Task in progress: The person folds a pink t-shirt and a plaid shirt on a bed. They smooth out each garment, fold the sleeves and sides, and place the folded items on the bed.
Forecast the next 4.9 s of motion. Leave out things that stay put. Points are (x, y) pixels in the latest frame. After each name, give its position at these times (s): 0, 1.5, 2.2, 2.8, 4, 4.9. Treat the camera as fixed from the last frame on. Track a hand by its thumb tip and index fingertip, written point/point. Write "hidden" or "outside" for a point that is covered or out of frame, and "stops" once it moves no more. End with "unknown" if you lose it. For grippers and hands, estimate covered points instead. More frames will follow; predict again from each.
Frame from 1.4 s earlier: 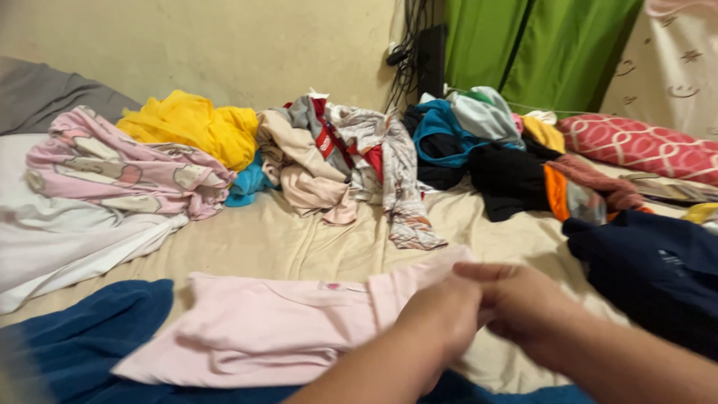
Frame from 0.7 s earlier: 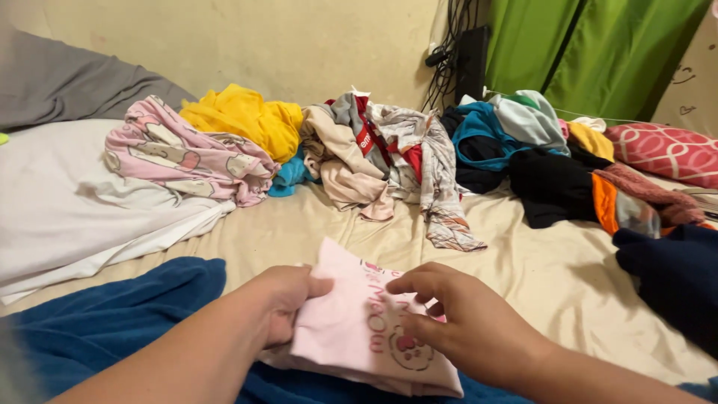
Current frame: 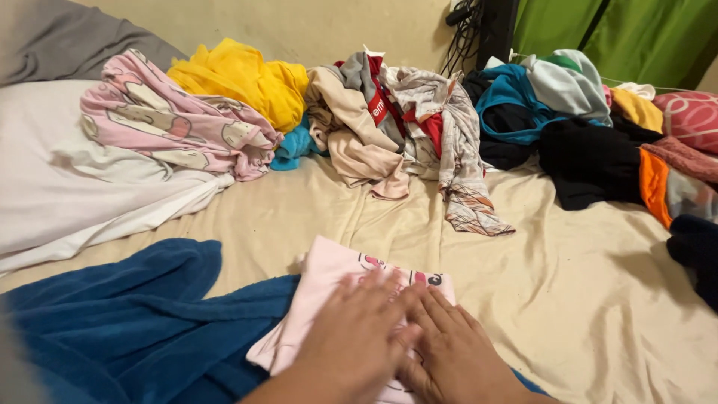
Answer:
light pink t-shirt with cartoon print: (353, 314) (369, 312) (396, 301) (521, 242) (614, 207) (605, 223)
left hand: (414, 329)/(408, 282) (390, 349)/(378, 297) (416, 272)/(429, 269) (473, 195)/(489, 184) (533, 257)/(505, 230) (470, 291)/(468, 284)
right hand: (397, 360)/(410, 289) (404, 303)/(394, 293) (424, 378)/(378, 370) (598, 210)/(519, 229) (644, 243)/(635, 229) (476, 238)/(475, 221)

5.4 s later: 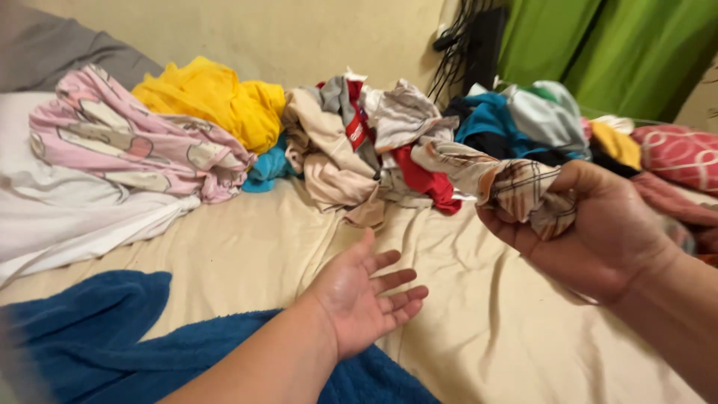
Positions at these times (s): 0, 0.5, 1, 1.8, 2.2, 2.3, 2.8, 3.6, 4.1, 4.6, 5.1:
orange and white plaid shirt: (471, 168) hidden hidden outside hidden hidden hidden hidden outside hidden hidden
left hand: (369, 233)/(400, 258) (425, 288)/(460, 320) (393, 385)/(455, 318) (172, 273)/(160, 239) (267, 345)/(276, 244) (305, 358)/(318, 246) outside/(401, 264) (365, 279)/(348, 235) (162, 269)/(175, 236) outside/(386, 335) (235, 261)/(254, 216)
right hand: (541, 184)/(506, 170) outside (508, 396)/(500, 376) outside (567, 383)/outside (501, 402)/outside (445, 363)/(435, 376) (507, 318)/(507, 329) (619, 343)/(596, 345) (519, 296)/(478, 332) (630, 288)/(608, 284)

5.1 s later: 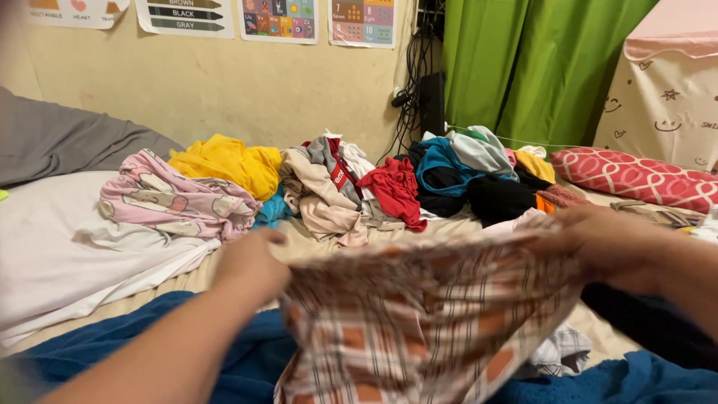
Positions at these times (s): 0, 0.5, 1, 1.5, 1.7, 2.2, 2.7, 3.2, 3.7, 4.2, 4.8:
orange and white plaid shirt: (426, 320) (443, 309) (445, 293) (466, 291) (440, 276) (415, 291) (408, 305) (466, 307) (426, 345) (407, 338) (433, 308)
left hand: (273, 269)/(282, 239) (426, 274)/(395, 237) (318, 233)/(336, 232) (388, 293)/(378, 289) (309, 252)/(308, 260) (355, 194)/(379, 194) (275, 264)/(275, 262) (377, 270)/(380, 251) (257, 280)/(262, 267) (369, 370)/(373, 350) (245, 223)/(231, 222)
right hand: (519, 248)/(512, 250) (482, 191)/(464, 198) (553, 168)/(524, 174) (508, 154)/(492, 169) (558, 137)/(533, 156) (437, 239)/(443, 232) (537, 170)/(512, 174) (544, 171)/(522, 179) (544, 290)/(545, 280) (455, 321)/(466, 320) (556, 217)/(551, 225)

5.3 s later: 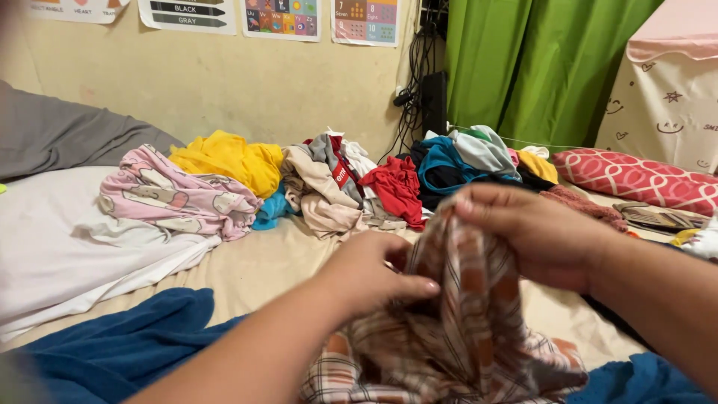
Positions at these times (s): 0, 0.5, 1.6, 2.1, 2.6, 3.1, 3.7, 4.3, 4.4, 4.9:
orange and white plaid shirt: (449, 320) (439, 311) (440, 314) (417, 280) (379, 332) (382, 347) (375, 349) (412, 340) (425, 329) (385, 297)
left hand: (424, 286)/(417, 267) (415, 241)/(405, 262) (418, 199)/(388, 226) (295, 165)/(303, 168) (229, 223)/(263, 240) (371, 317)/(354, 281) (282, 310)/(294, 296) (334, 270)/(319, 263) (374, 288)/(335, 298) (272, 188)/(281, 180)
right hand: (462, 206)/(448, 220) (501, 179)/(489, 193) (491, 172)/(474, 188) (518, 169)/(506, 178) (488, 309)/(500, 297) (471, 402)/(452, 399) (487, 268)/(479, 265) (499, 229)/(495, 235) (494, 202)/(486, 211) (497, 205)/(490, 215)

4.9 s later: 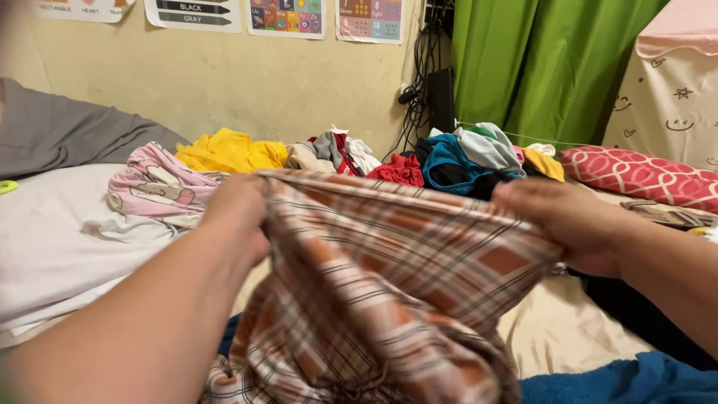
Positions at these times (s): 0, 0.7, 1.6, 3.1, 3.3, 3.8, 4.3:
orange and white plaid shirt: (387, 292) (364, 338) (418, 313) (394, 269) (401, 269) (374, 258) (351, 323)
left hand: (275, 183)/(284, 175) (256, 241)/(253, 249) (376, 245)/(400, 263) (321, 220)/(329, 208) (296, 219)/(283, 219) (311, 156)/(325, 154) (285, 312)/(258, 317)
right hand: (499, 201)/(492, 211) (510, 365)/(481, 353) (482, 245)/(460, 251) (535, 118)/(521, 126) (540, 107)/(527, 115) (437, 113)/(423, 106) (452, 346)/(485, 377)

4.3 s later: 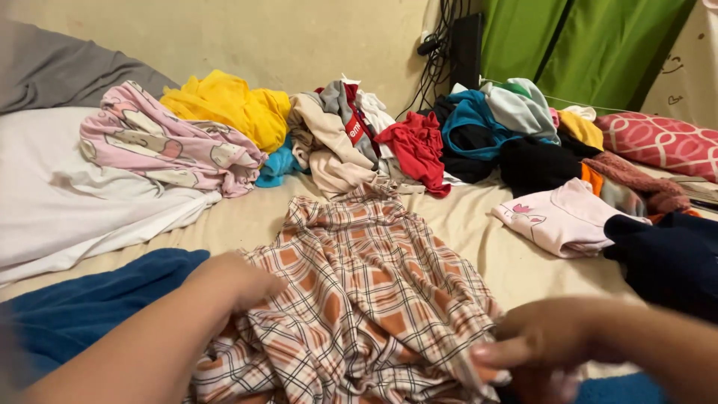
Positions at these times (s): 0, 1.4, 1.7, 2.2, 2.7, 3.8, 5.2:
orange and white plaid shirt: (359, 303) (381, 263) (397, 280) (412, 266) (413, 314) (343, 303) (400, 297)
left hand: (285, 287)/(255, 291) (320, 319)/(310, 294) (204, 254)/(203, 258) (258, 253)/(275, 249) outside (206, 250)/(194, 256) (386, 210)/(416, 222)
right hand: (475, 337)/(510, 371) (589, 203)/(559, 202) (597, 264)/(569, 275) (625, 193)/(604, 195) (694, 378)/(655, 381) outside (504, 206)/(500, 246)

